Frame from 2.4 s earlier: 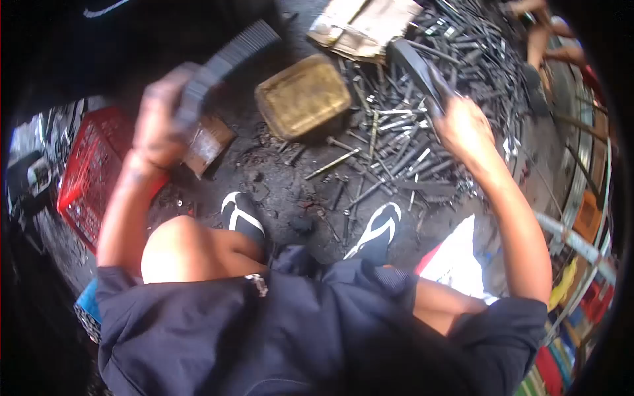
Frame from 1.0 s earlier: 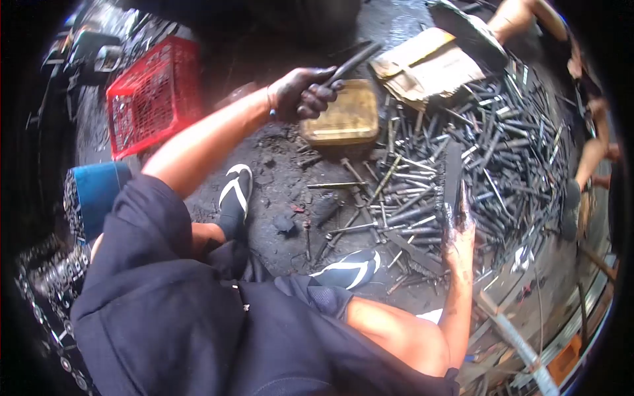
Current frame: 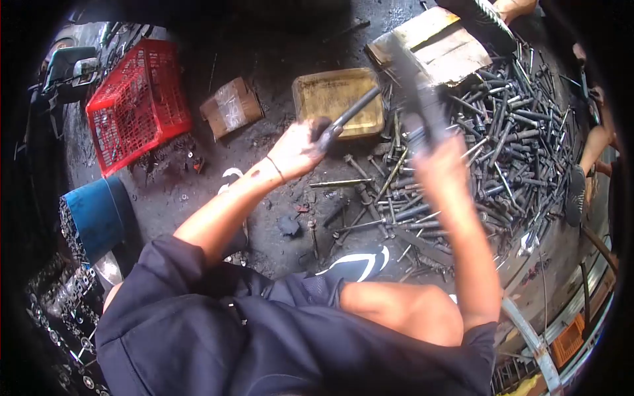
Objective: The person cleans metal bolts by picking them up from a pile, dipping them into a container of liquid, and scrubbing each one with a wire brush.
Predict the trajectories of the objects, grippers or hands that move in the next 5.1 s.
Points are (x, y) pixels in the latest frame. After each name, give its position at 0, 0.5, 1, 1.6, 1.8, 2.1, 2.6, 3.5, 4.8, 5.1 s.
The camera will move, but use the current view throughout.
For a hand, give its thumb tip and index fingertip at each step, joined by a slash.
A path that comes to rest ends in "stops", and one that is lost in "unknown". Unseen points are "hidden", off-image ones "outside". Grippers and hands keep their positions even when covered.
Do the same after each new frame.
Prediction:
wire brush: (418, 91) (430, 113) (503, 189) (498, 216) (497, 209) (483, 190) (369, 98) (307, 102) (309, 94) (346, 82)
dark hex-head bolt: hidden hidden hidden hidden (410, 111) (336, 64) (285, 110) (295, 99) (296, 95) (292, 93)
left hand: (341, 133)/(329, 137) (334, 124)/(325, 117) unknown
right hand: (421, 134)/(433, 133) (418, 158)/(429, 162) (491, 216)/(505, 197) (485, 232)/(503, 219) (485, 228)/(503, 213) (472, 215)/(488, 194) (370, 125)/(385, 99) (306, 107)/(319, 99) (314, 102)/(329, 84) (336, 98)/(362, 84)

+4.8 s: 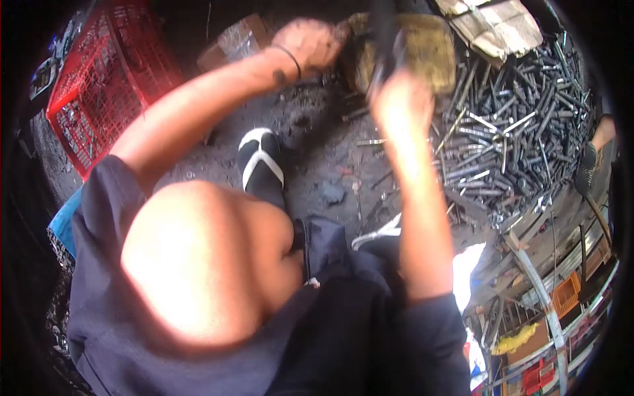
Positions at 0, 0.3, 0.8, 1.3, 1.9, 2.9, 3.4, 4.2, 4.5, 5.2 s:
wire brush: (384, 40) (454, 42) (392, 24) (441, 66) (475, 27) (376, 50) (430, 32) (426, 56) (466, 41) (464, 30)
dark hex-head bolt: (352, 38) (349, 34) (353, 31) (354, 31) (352, 49) (324, 36) (324, 38) (365, 49) (369, 57) (364, 58)
left hand: (334, 41)/(334, 33) (329, 44)/(333, 24) (326, 43)/(328, 34) (334, 42)/(327, 29) (324, 62)/(323, 46) (336, 60)/(311, 52) (350, 63)/(328, 62) (332, 68)/(335, 56) (344, 73)/(339, 65) (345, 60)/(333, 78)
right hand: (394, 53)/(411, 32) (446, 60)/(466, 47) (381, 47)/(393, 56) (426, 86)/(455, 64) (455, 57)/(469, 55) (408, 90)/(427, 91) (429, 70)/(432, 60) (406, 105)/(421, 96) (447, 74)/(457, 62) (439, 59)/(457, 53)

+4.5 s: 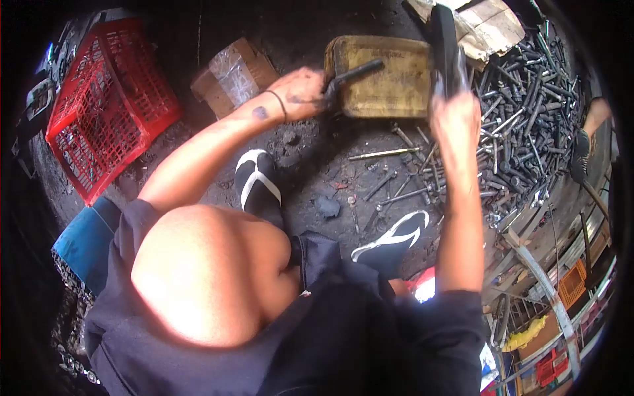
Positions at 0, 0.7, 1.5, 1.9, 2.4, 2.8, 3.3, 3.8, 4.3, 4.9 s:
wire brush: (445, 49) (442, 39) (369, 78) (540, 173) (519, 229) (513, 239) (472, 166) (367, 74) (427, 38) (382, 85)
thick dark metal bolt: hidden hidden hidden hidden hidden (540, 124) (341, 61) (336, 66) (349, 63) (344, 56)
left hand: (330, 92)/(325, 84) (331, 79)/(321, 97) (323, 85)/(322, 77) unknown
right hand: (428, 84)/(438, 71) (419, 71)/(437, 63) (383, 101)/(398, 85) (534, 225)/(541, 208) (503, 248)/(520, 237) (502, 254)/(514, 245) (468, 202)/(479, 186) (373, 97)/(380, 101) (401, 71)/(421, 63) (377, 113)/(403, 80)

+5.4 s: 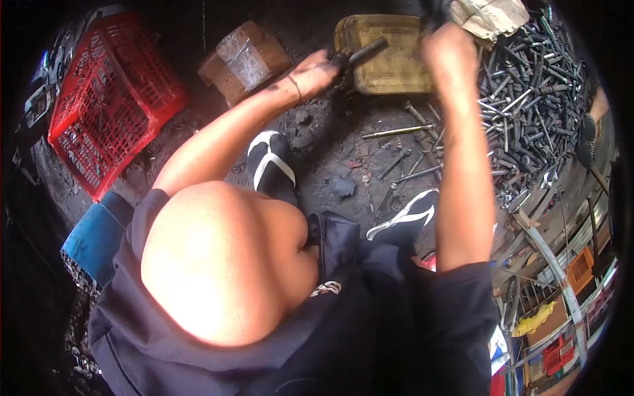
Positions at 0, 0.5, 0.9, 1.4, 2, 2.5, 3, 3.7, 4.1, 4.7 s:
wire brush: (434, 12) (391, 20) (434, 13) (366, 36) (372, 63) (424, 17) (386, 27) (373, 31) (380, 22) (390, 8)
thick dark metal bolt: (361, 53) (355, 37) (359, 46) (335, 29) (348, 58) (360, 49) (361, 55) (353, 50) (360, 43) (354, 42)
left hand: (346, 57)/(336, 73) (353, 53)/(342, 56) (353, 58)/(345, 67) (335, 52)/(328, 47) (349, 62)/(337, 64) (344, 67)/(339, 64) (344, 83)/(337, 71) (335, 74)/(335, 63) (330, 62)/(335, 50) (326, 60)/(333, 44)
right hand: (428, 37)/(430, 40) (382, 58)/(397, 59) (430, 18)/(434, 15) (376, 72)/(392, 64) (378, 90)/(400, 73) (409, 40)/(421, 46) (389, 47)/(395, 29) (378, 51)/(388, 49) (405, 18)/(407, 20) (386, 40)/(392, 33)

